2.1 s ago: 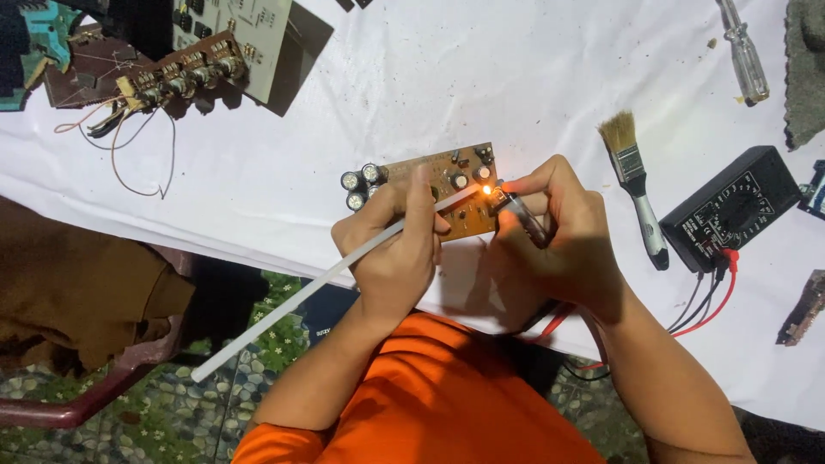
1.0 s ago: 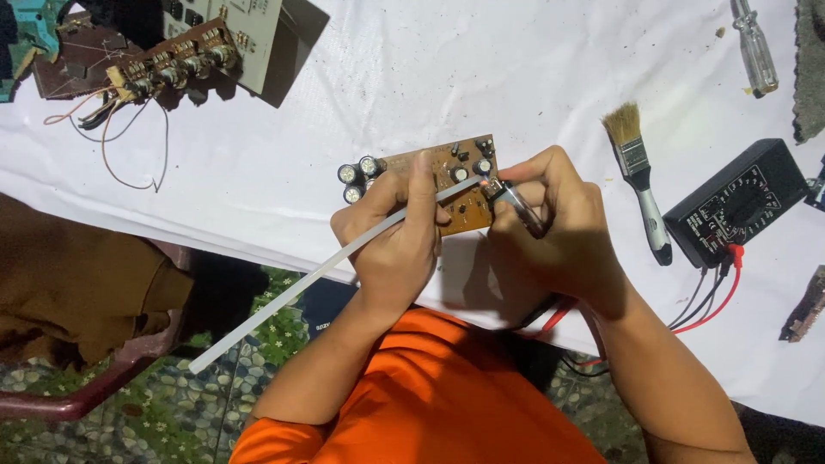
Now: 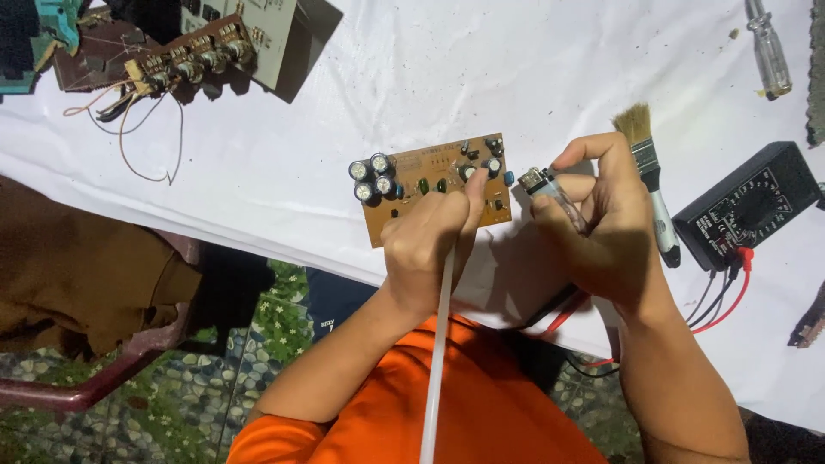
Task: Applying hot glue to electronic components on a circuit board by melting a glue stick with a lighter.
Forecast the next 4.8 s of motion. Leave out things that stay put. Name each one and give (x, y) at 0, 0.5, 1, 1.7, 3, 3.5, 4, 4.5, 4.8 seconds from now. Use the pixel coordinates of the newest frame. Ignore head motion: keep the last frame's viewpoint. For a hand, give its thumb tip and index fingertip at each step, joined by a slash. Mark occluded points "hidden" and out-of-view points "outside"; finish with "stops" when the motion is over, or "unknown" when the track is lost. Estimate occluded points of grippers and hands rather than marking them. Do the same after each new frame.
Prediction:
long translucent glue stick: (443, 309) (445, 314) (444, 315) (439, 309) (417, 297) (415, 298) (407, 298) (401, 312) (399, 307)
clear plastic lighter: (554, 197) (556, 198) (551, 198) (549, 199) (530, 212) (529, 210) (530, 204) (530, 206) (524, 208)
left hand: (487, 178)/(448, 241) (486, 175)/(449, 240) (482, 171)/(450, 236) (476, 168)/(453, 227) (455, 165)/(472, 158) (456, 164)/(468, 160) (462, 168)/(469, 164) (461, 174)/(461, 183) (456, 172)/(462, 167)
right hand: (542, 194)/(561, 172) (542, 196)/(559, 173) (539, 197)/(553, 174) (536, 199)/(550, 176) (518, 211)/(504, 189) (520, 210)/(523, 193) (519, 207)/(521, 174) (516, 205)/(520, 170) (510, 208)/(508, 177)

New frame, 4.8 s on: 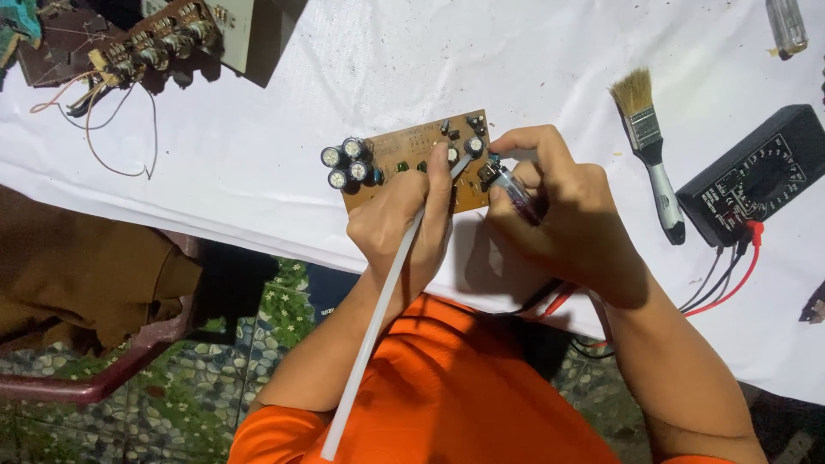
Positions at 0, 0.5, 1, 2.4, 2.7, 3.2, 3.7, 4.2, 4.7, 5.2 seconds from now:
long translucent glue stick: (384, 299) (379, 307) (376, 306) (357, 299) (360, 299) (372, 299) (378, 301) (392, 304) (355, 285) (411, 379)
clear plastic lighter: (513, 191) (512, 192) (516, 191) (502, 169) stops
left hand: (440, 155)/(444, 149) (422, 162)/(432, 147) (419, 163)/(430, 148) (423, 149)/(433, 152) (424, 160)/(429, 171) (422, 170)/(418, 214) (422, 189)/(419, 231) (428, 202)/(420, 249) (394, 162)/(401, 140) (444, 280)/(426, 312)
right hand: (498, 191)/(495, 158) (495, 194)/(493, 166) (499, 189)/(492, 159) (468, 163)/(463, 143) (470, 161)/(466, 146) (469, 160)/(468, 145) (464, 168)/(461, 148) stops

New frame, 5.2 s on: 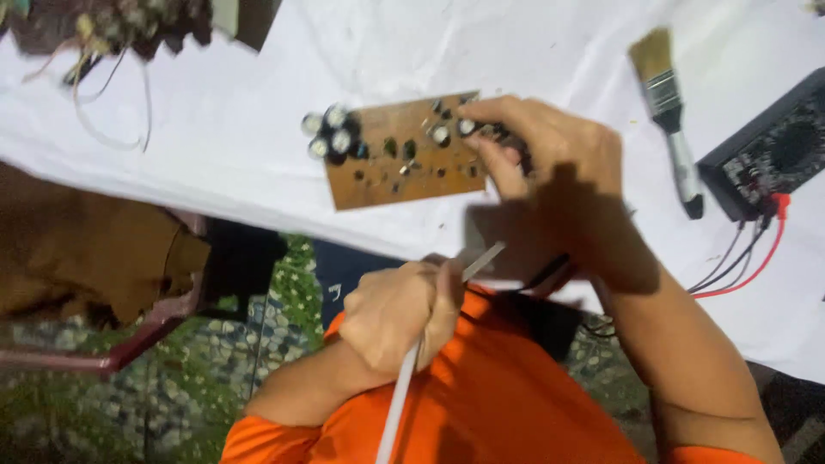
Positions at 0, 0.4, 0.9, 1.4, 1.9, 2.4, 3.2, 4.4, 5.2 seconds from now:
long translucent glue stick: (410, 358) (274, 359) (296, 245) (303, 247) (296, 256) (306, 309) (290, 288) (307, 250) (307, 246)
clear plastic lighter: (508, 140) (519, 148) (500, 216) (507, 219) (501, 221) (510, 214) (491, 165) (513, 171) (508, 171)
left hand: (445, 258)/(427, 292) (334, 253)/(373, 281) (323, 185)/(365, 223) (339, 187)/(375, 225) (334, 189)/(375, 228) (388, 227)/(398, 274) (351, 193)/(378, 235) (377, 151)/(402, 190) (380, 149)/(404, 190)
right hand: (468, 140)/(463, 121) (475, 150)/(471, 111) (460, 234)/(458, 208) (458, 223)/(459, 210) (463, 211)/(453, 203) (467, 212)/(464, 201) (491, 170)/(470, 136) (503, 163)/(500, 150) (497, 159)/(501, 150)

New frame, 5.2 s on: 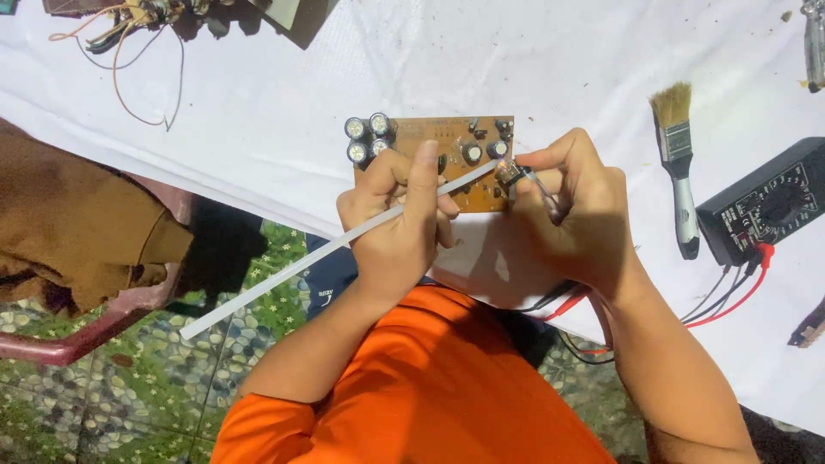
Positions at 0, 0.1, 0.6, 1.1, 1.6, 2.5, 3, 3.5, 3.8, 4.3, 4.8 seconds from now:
long translucent glue stick: (342, 241) (341, 242) (344, 241) (348, 246) (335, 264) (346, 256) stops
left hand: (430, 153)/(443, 196) (430, 153)/(442, 198) (428, 148)/(442, 188) (430, 152)/(443, 194) (414, 163)/(431, 203) (440, 156)/(449, 203) (438, 156)/(447, 205) stops

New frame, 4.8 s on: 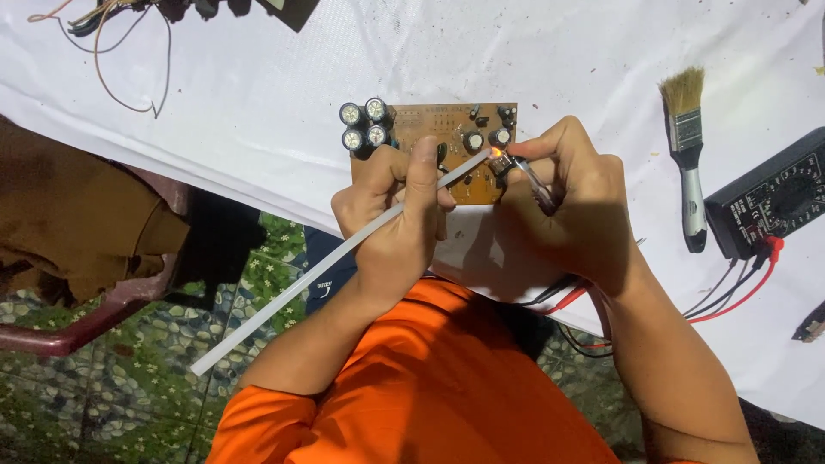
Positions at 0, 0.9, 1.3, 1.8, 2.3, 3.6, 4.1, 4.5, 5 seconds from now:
long translucent glue stick: (342, 250) (361, 246) (377, 250) (383, 253) (424, 250) (404, 219) (398, 222) (395, 224) (394, 229)
clear plastic lighter: (531, 182) (569, 172) (572, 169) (568, 170) (558, 172) (573, 169) (569, 153) (546, 178) (524, 178)
left hand: (431, 147)/(443, 193) (440, 139)/(426, 196) (447, 139)/(429, 195) (456, 145)/(433, 197) (464, 150)/(451, 199) (446, 139)/(445, 183) stops
right hand: (519, 171)/(521, 158) (564, 171)/(584, 135) (566, 170)/(587, 132) (569, 168)/(585, 132) (563, 172)/(572, 126) (556, 190)/(564, 161) (550, 169)/(570, 142) (527, 175)/(538, 162) (504, 174)/(521, 160)

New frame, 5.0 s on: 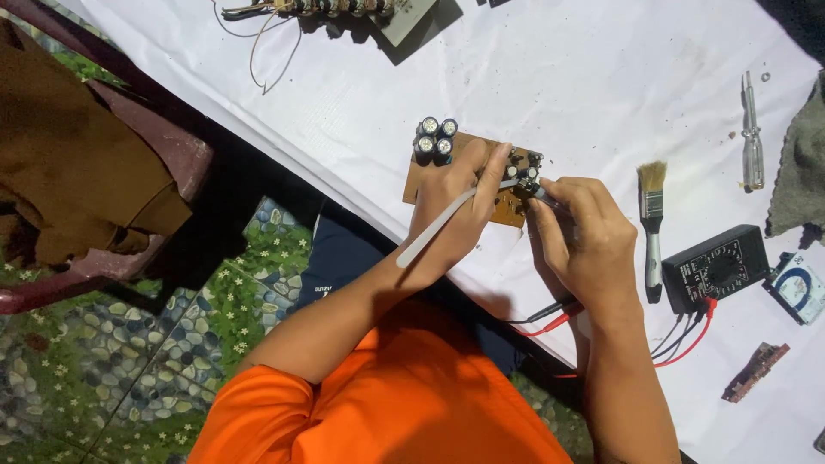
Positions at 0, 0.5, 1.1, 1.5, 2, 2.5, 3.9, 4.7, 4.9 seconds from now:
long translucent glue stick: (443, 217) (443, 215) (282, 285) (262, 283) (246, 279) (222, 262) (340, 282) (356, 224) (368, 215)
clear plastic lighter: (547, 201) (544, 202) (542, 205) (559, 208) (573, 199) (603, 185) (588, 198) (576, 203) (566, 206)
left hand: (503, 151)/(490, 186) (498, 149)/(493, 186) (389, 152)/(400, 213) (362, 179)/(371, 234) (357, 183)/(362, 239) (306, 184)/(335, 227) (426, 221)/(435, 260) (420, 169)/(434, 208) (428, 166)/(442, 204)
right hand: (532, 196)/(546, 187) (531, 200)/(545, 195) (531, 204)/(542, 197) (550, 207)/(563, 201) (570, 203)/(576, 200) (601, 193)/(605, 187) (584, 199)/(591, 182) (578, 214)/(592, 194) (566, 216)/(579, 196)

